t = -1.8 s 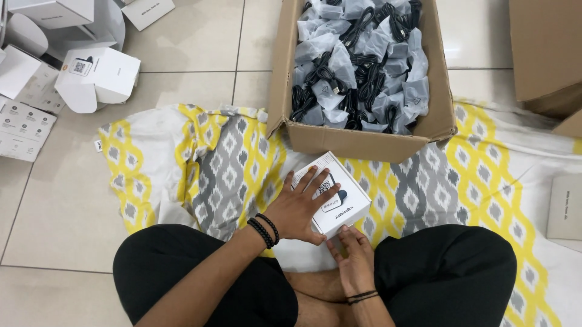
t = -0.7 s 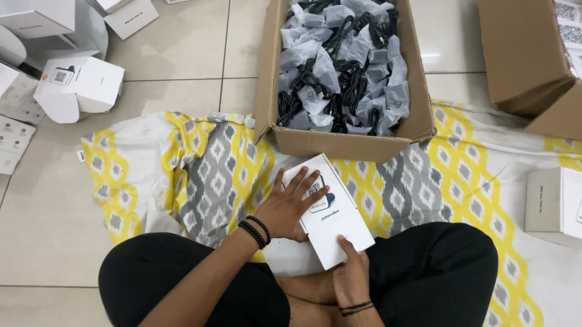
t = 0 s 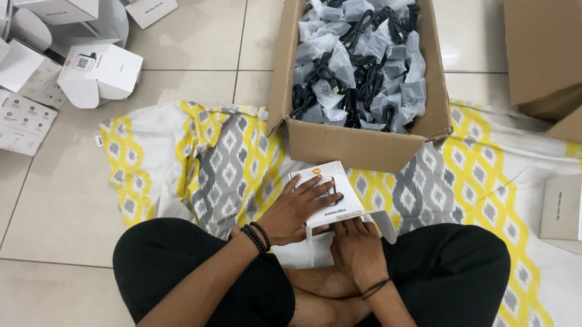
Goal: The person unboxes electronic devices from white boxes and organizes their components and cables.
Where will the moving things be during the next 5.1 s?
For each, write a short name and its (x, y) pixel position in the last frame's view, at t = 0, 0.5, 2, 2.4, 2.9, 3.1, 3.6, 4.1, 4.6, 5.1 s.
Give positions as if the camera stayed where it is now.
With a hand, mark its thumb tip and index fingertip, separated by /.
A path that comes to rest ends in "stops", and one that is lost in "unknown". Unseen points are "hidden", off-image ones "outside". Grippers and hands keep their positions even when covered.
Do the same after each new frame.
white product box with QR picture: (331, 202) (316, 204) (321, 212) stops
white cardboard insert: hidden (318, 212) (391, 189) (385, 202) stops
coiled black cable: hidden hidden hidden hidden hidden hidden (501, 101) (505, 103) (356, 234) (343, 221)
power adapter in translucent bag: hidden hidden hidden hidden hidden hidden hidden (424, 78) (338, 181) (319, 216)
left hand: (327, 227)/(339, 194) (262, 123)/(262, 126) (315, 235)/(318, 230) (377, 178)/(376, 172) (407, 118)/(405, 118) (404, 108)/(402, 109) (434, 87)/(440, 80) (417, 93)/(420, 86) (341, 191)/(342, 175) (321, 214)/(321, 208)
right hand: (338, 242)/(339, 224) (324, 266)/(323, 246) (400, 213)/(412, 195) (416, 154)/(418, 147) (445, 118)/(446, 117) (445, 116)/(447, 115) (475, 106)/(468, 113) (485, 114)/(480, 111) (357, 241)/(357, 231) (324, 238)/(323, 221)

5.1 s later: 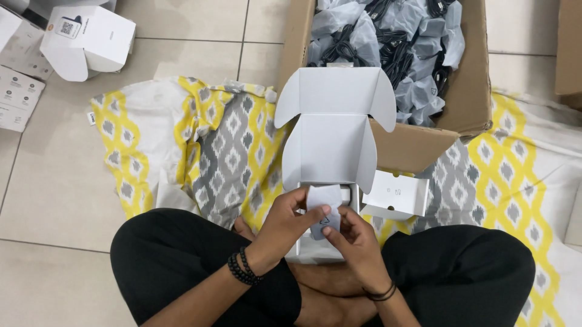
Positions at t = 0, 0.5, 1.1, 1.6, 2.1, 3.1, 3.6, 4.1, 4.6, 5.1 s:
white cardboard insert: (395, 195) (395, 195) (395, 195) (395, 195) (395, 195) (403, 197) (348, 232) (330, 218) (323, 218) (324, 201)
coiled black cable: (349, 222) (336, 208) (336, 208) (336, 208) (336, 208) (336, 208) (336, 208) hidden hidden hidden
power adapter in translucent bag: (324, 213) (327, 228) (327, 224) (325, 213) (323, 206) (326, 207) (326, 207) hidden hidden hidden
left hand: (325, 210)/(326, 202) (326, 218)/(322, 216) (305, 211)/(311, 200) (303, 210)/(306, 196) (305, 202)/(306, 195) (385, 226)/(373, 192) (315, 278)/(314, 240) (302, 244)/(303, 224) (315, 244)/(314, 225) (316, 219)/(321, 210)
right hand: (327, 232)/(326, 213) (326, 242)/(338, 203) (330, 225)/(328, 222) (325, 210)/(332, 212) (326, 207)/(329, 200) (419, 215)/(427, 197) (379, 258)/(390, 229) (353, 238)/(365, 214) (348, 235)/(360, 206) (349, 241)/(359, 203)

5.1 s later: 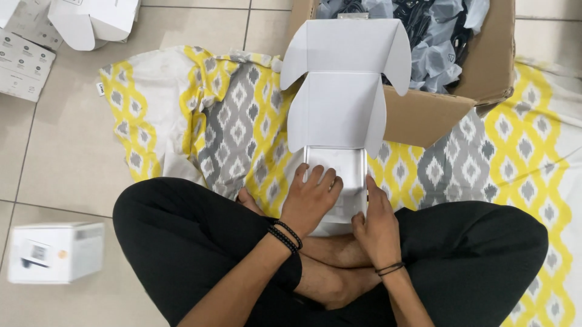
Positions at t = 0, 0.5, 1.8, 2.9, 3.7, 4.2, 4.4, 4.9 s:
white product box with QR picture: (335, 169) (331, 171) (336, 183) (349, 184) outside outside stops
left hand: (326, 192)/(331, 183) (296, 153)/(276, 130) (315, 190)/(301, 170) (322, 191)/(314, 169) outside (564, 197)/(571, 171) (464, 164)/(470, 134) (144, 305)/(112, 291)
right hand: (360, 214)/(372, 176) (381, 173)/(388, 146) (363, 191)/(369, 171) (379, 198)/(394, 168) outside outside (576, 141)/outside (136, 267)/(105, 244)

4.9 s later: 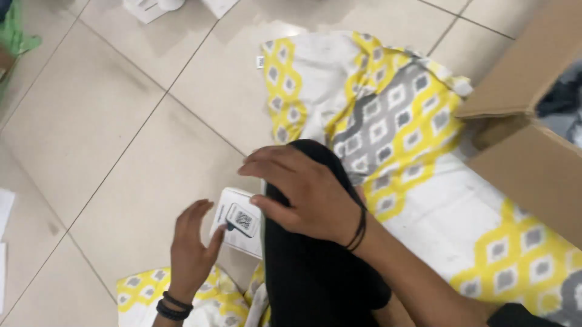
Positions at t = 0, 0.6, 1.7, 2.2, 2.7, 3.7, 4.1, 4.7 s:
white product box with QR picture: (240, 221) (232, 180) (475, 237) (457, 236) (479, 246) (486, 228) (482, 231) (499, 235)
white cardboard insert: hidden hidden hidden hidden hidden (483, 234) (455, 227) (500, 239)
left hand: (226, 223)/(211, 199) (248, 209)/(249, 164) (432, 220)/(421, 196) (403, 218)/(401, 213) (429, 248)/(441, 244) outside (487, 195)/(496, 192) (475, 201)/(486, 198)
right hand: (258, 199)/(247, 168) (212, 210)/(196, 185) (521, 245)/(517, 213) (516, 234)/(518, 207) (531, 296)/(553, 286) (437, 268)/(437, 256) (457, 248)/(476, 218) (531, 291)/(556, 276)

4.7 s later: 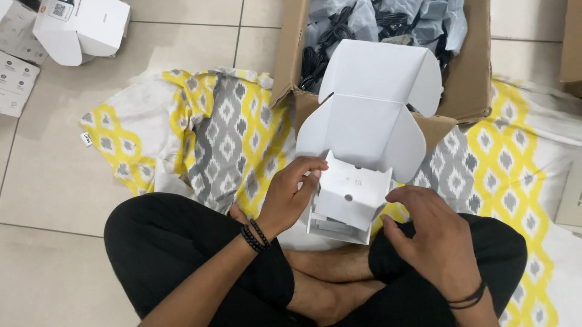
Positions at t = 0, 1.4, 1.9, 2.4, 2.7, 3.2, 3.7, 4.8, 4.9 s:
white cardboard insert: (351, 191) (427, 186) (438, 182) stops
coiled black cable: hidden hidden hidden (368, 19) (384, 7) (391, 191) hidden hidden hidden
power adapter in translucent bag: hidden hidden hidden (441, 72) (470, 86) (470, 186) (393, 194) (361, 206) (351, 209)
left hand: (318, 173)/(326, 166) (363, 210)/(362, 204) (471, 4)/(465, 4) (374, 27)/(379, 18) (384, 14)/outside (362, 193)/(380, 176) (361, 205)/(373, 183) (357, 197)/(356, 193) (354, 190)/(352, 185)
right hand: (383, 217)/(388, 198) (434, 185)/(438, 162) (424, 91)/(416, 68) (445, 89)/(448, 85) (482, 91)/(483, 92) (512, 196)/(491, 170) (413, 193)/(422, 183) (347, 224)/(348, 206) (344, 228)/(345, 207)

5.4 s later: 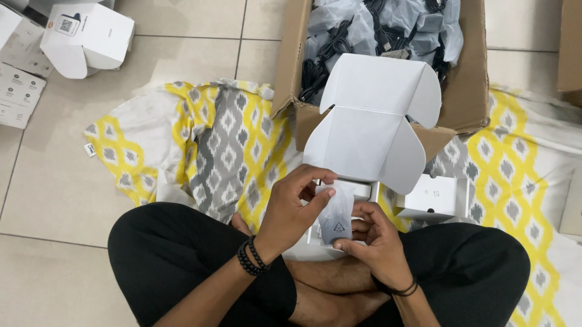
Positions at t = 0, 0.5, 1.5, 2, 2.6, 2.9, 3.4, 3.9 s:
white cardboard insert: (431, 197) (431, 197) (431, 197) (431, 197) (431, 197) (430, 191) (397, 234) (346, 211)
power adapter in translucent bag: (336, 216) (347, 218) (340, 203) (338, 200) (345, 197) (345, 197) (345, 197) hidden
left hand: (333, 193)/(335, 180) (347, 230)/(351, 204) (317, 198)/(317, 198) (314, 202)/(317, 198) (365, 218)/(367, 207) (409, 218)/(403, 199) (362, 291)/(356, 248) (333, 256)/(316, 220)
right hand: (338, 245)/(347, 207) (345, 236)/(354, 200) (341, 197)/(343, 213) (343, 198)/(346, 193) (422, 210)/(427, 197) (455, 197)/(463, 200) (434, 251)/(441, 236) (372, 227)/(383, 202)

